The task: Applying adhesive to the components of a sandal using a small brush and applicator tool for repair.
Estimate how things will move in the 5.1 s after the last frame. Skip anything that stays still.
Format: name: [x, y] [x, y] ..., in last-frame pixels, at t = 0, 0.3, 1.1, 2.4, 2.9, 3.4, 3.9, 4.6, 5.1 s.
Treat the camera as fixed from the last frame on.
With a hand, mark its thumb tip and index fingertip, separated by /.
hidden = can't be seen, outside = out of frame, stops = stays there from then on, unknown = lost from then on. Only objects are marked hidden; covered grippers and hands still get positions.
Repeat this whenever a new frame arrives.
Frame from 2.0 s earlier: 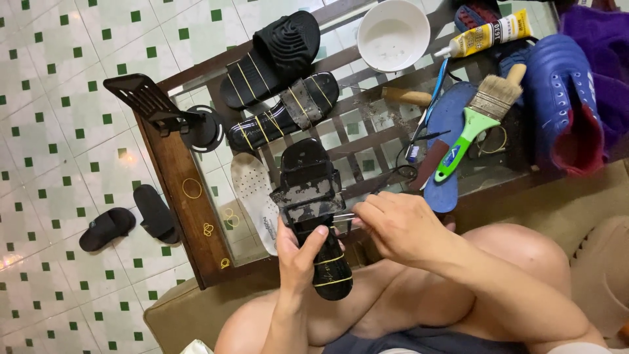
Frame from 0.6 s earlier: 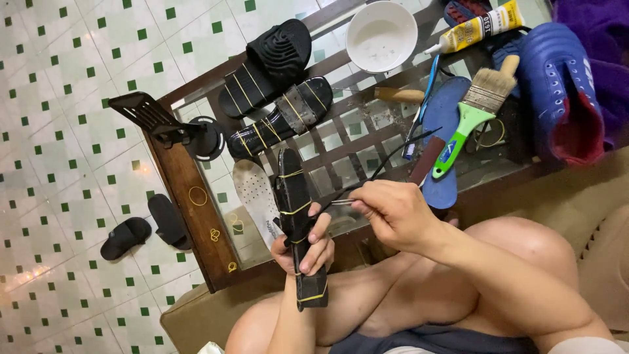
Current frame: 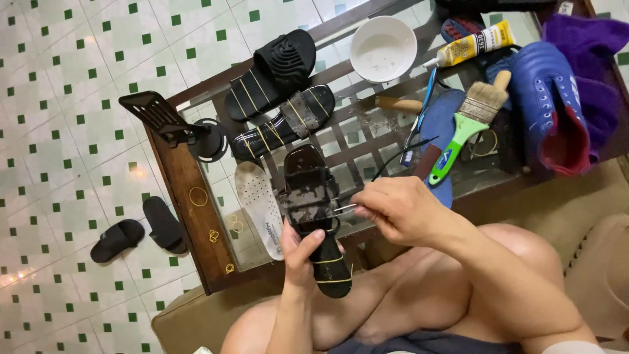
black sandal with worn grey strap: [314, 216] [311, 215] [315, 214] [318, 216] [325, 218] [317, 217] [318, 218] [329, 219] [318, 219]
metal tweezers: [347, 208] [342, 218] [343, 213] [342, 218] [354, 198] [373, 186] [345, 219] [370, 191] [351, 214]
black shoelace: [374, 177] [370, 182] [370, 182] [370, 183] [358, 199] [355, 205] [355, 200] [361, 191] [344, 197]
left hand: [318, 236]/[312, 209] [326, 233]/[303, 209] [324, 230]/[305, 203] [332, 230]/[310, 203] [339, 232]/[319, 206] [321, 230]/[311, 207] [325, 232]/[311, 206] [343, 233]/[322, 206] [322, 226]/[313, 213]
right hand: [360, 211]/[360, 205] [350, 216]/[358, 215] [358, 204]/[363, 218] [350, 218]/[363, 222] [366, 191]/[368, 207] [390, 187]/[396, 193] [353, 218]/[370, 224] [379, 184]/[383, 197] [360, 215]/[375, 219]

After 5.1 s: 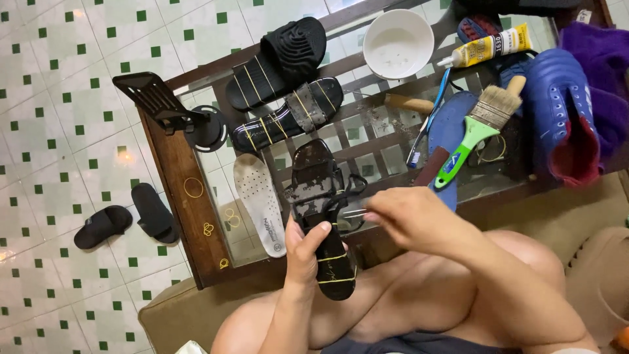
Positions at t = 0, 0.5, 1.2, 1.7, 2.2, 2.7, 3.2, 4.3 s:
metal tweezers: [356, 213] [348, 218] [380, 181] [354, 213] [348, 214] [355, 210] [381, 178] [346, 218]
left hand: [325, 224]/[315, 210] [327, 225]/[315, 209] [339, 230]/[324, 204] [330, 228]/[316, 208] [331, 230]/[316, 206] [336, 230]/[321, 206] [342, 230]/[325, 206] [333, 228]/[318, 207]
right hand: [366, 215]/[380, 219] [356, 219]/[368, 223] [389, 178]/[388, 187] [367, 214]/[372, 215] [357, 217]/[362, 217] [360, 207]/[372, 219] [392, 176]/[390, 183] [357, 216]/[369, 223]

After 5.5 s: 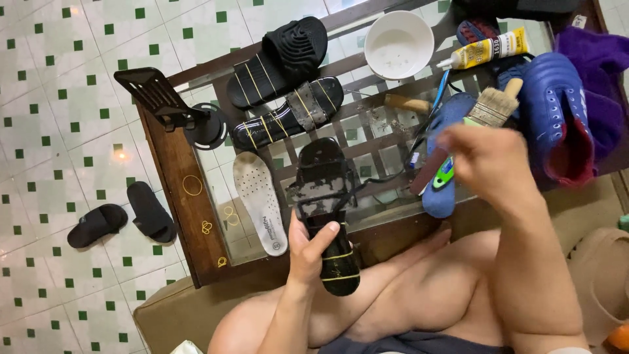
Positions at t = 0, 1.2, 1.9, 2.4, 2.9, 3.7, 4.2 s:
black sandal with worn grey strap: [325, 213] [327, 210] [324, 211] [318, 209] stops
black shoelace: [369, 182] [373, 161] [371, 160] [373, 162] stops
left hand: [332, 229]/[321, 206] [340, 226]/[316, 195] [336, 226]/[317, 197] [334, 223]/[310, 196] [333, 223]/[303, 197] [341, 231]/[307, 202] [337, 231]/[308, 199]
right hand: [462, 150]/[443, 137] [356, 217]/[373, 220] [362, 206]/[377, 218] [359, 210]/[367, 219] [368, 219]/[358, 217] [357, 211]/[357, 211] [354, 217]/[356, 213]

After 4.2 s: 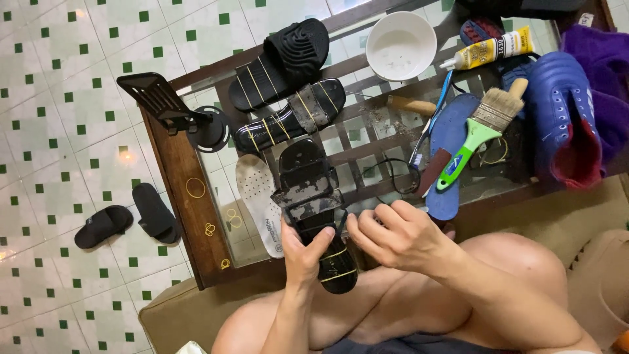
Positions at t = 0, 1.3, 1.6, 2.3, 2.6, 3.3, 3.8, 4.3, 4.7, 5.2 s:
right hand: [353, 220]/[355, 216] [355, 221]/[353, 213] [354, 224]/[356, 217] [358, 223]/[356, 215] [359, 226]/[356, 217] [366, 222]/[349, 214] [371, 229]/[353, 220] [367, 211]/[361, 226] [378, 214]/[375, 230] [379, 231]/[366, 226]

